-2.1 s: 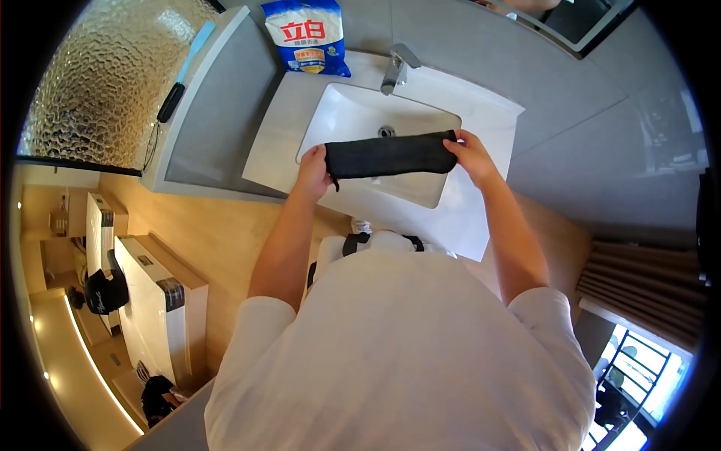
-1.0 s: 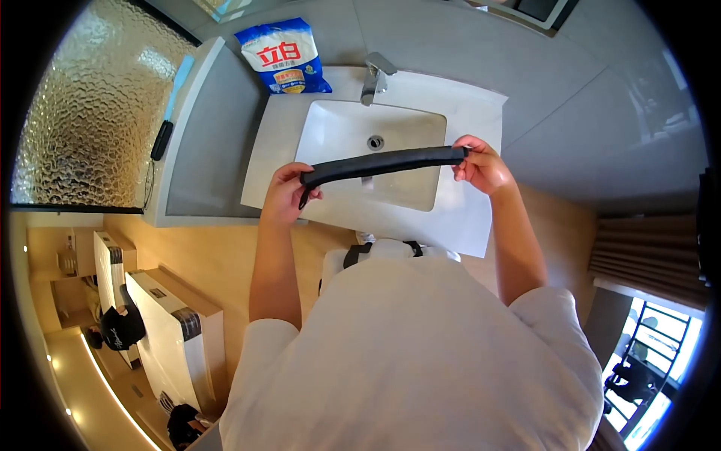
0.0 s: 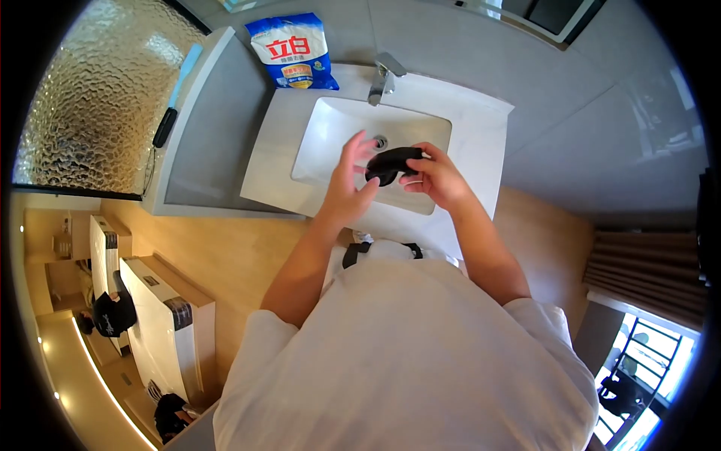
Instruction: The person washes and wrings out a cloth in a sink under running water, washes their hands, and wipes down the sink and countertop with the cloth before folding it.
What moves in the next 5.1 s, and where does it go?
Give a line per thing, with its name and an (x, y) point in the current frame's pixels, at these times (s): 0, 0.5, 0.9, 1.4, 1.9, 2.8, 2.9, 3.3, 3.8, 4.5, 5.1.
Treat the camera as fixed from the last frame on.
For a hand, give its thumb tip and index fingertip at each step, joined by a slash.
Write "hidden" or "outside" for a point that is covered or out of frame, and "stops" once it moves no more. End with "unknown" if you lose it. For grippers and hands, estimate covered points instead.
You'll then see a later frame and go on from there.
dark grey and purple cloth: (392, 162) (388, 199) (413, 200) (402, 207) (374, 171) (386, 171) (388, 166) (385, 170) (368, 157) (337, 135) (371, 152)
left hand: (375, 178)/(363, 133) (380, 191)/(392, 167) (423, 209)/(437, 185) (338, 137)/(478, 109) (354, 133)/(352, 138) (378, 118)/(387, 126) (378, 125)/(385, 131) (379, 132)/(383, 136) (325, 98)/(373, 82) (331, 95)/(340, 102) (362, 139)/(365, 142)
right hand: (410, 160)/(408, 152) (409, 229)/(378, 193) (410, 262)/(376, 217) (445, 264)/(422, 266) (371, 187)/(384, 175) (379, 189)/(376, 187) (377, 181)/(380, 176) (372, 175)/(384, 166) (363, 123)/(362, 132) (337, 159)/(351, 155) (375, 150)/(380, 149)

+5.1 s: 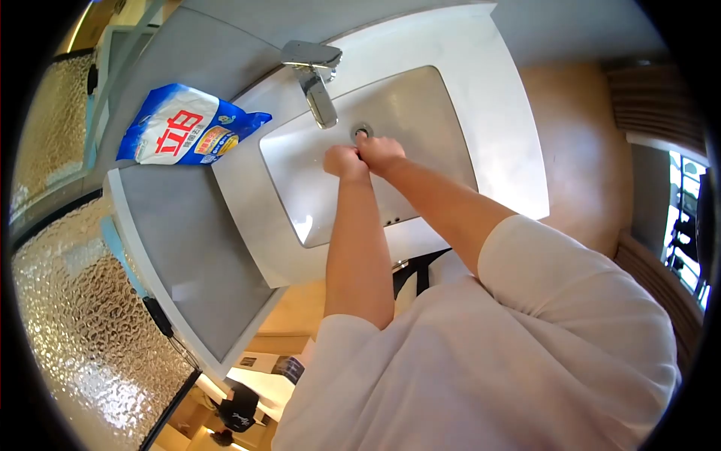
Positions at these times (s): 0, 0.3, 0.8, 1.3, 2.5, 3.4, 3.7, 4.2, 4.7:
dark grey and purple cloth: (359, 156) (370, 171) (270, 241) (281, 330) (308, 218) (340, 301) (333, 186) (343, 183) (351, 256)
left hand: (339, 146)/(345, 147) (342, 154)/(350, 154) (218, 257)/(228, 193) (237, 292)/(265, 327) (248, 181)/(281, 187) (307, 286)/(286, 263) (306, 176)/(304, 164) (352, 204)/(336, 198) (335, 267)/(342, 240)
right hand: (363, 152)/(367, 145) (368, 182)/(380, 175) (285, 198)/(293, 244) (353, 366)/(366, 352) (323, 239)/(337, 218) (326, 257)/(302, 243) (340, 192)/(328, 185) (369, 198)/(363, 189) (366, 280)/(339, 251)

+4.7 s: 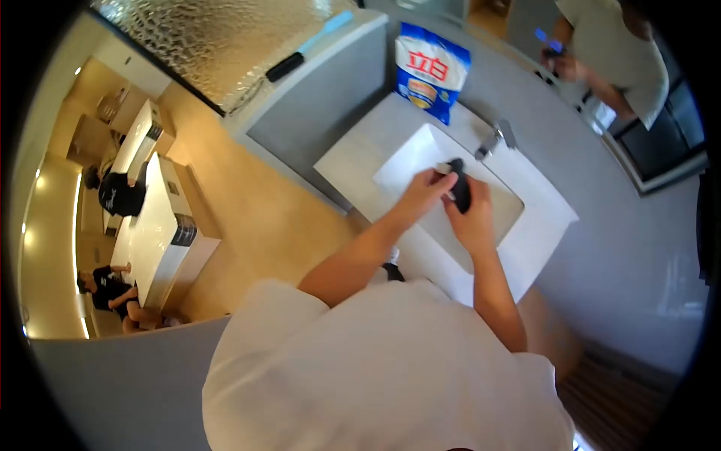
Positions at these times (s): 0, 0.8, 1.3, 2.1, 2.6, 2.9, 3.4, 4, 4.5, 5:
dark grey and purple cloth: (458, 186) (471, 249) (452, 256) (461, 265) (447, 239) (430, 261) (413, 301) (468, 290) (465, 272) (464, 281)
left hand: (455, 178)/(452, 182) (428, 240)/(432, 229) (405, 238)/(406, 227) (445, 262)/(449, 252) (443, 256)/(433, 261) (409, 245)/(402, 253) (432, 277)/(436, 274) (437, 300)/(438, 285) (416, 267)/(413, 264) (424, 264)/(424, 255)
right hand: (450, 200)/(462, 177) (516, 253)/(509, 255) (481, 270)/(478, 271) (464, 266)/(468, 246) (444, 264)/(454, 245) (470, 252)/(463, 239) (471, 255)/(474, 228) (508, 279)/(513, 280) (534, 270)/(535, 268) (527, 282)/(532, 281)

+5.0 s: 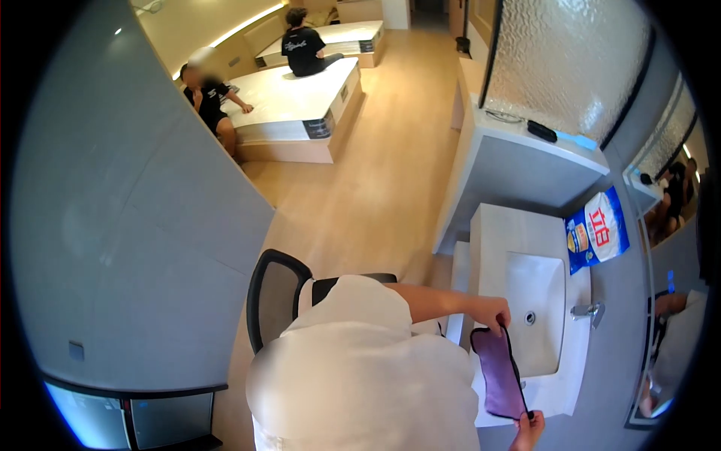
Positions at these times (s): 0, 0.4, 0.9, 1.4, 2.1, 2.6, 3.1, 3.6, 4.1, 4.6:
dark grey and purple cloth: (499, 373) (535, 367) (490, 376) (486, 373) (484, 369) (483, 369) (508, 375) (494, 380) (490, 379) (487, 374)
left hand: (498, 336)/(502, 331) (517, 331)/(524, 329) (476, 337)/(481, 339) (482, 335)/(483, 332) (488, 333)/(494, 326) (494, 330)/(500, 330) (501, 337)/(507, 335) (484, 369)/(505, 369) (487, 377)/(512, 372) (494, 338)/(507, 327)
right hand: (525, 414)/(527, 417) (529, 422)/(533, 422) (466, 416)/(471, 415) (479, 413)/(483, 414) (487, 406)/(493, 410) (483, 399)/(489, 400) (490, 418)/(497, 415) (483, 392)/(503, 390) (482, 382)/(506, 381) (485, 404)/(497, 405)

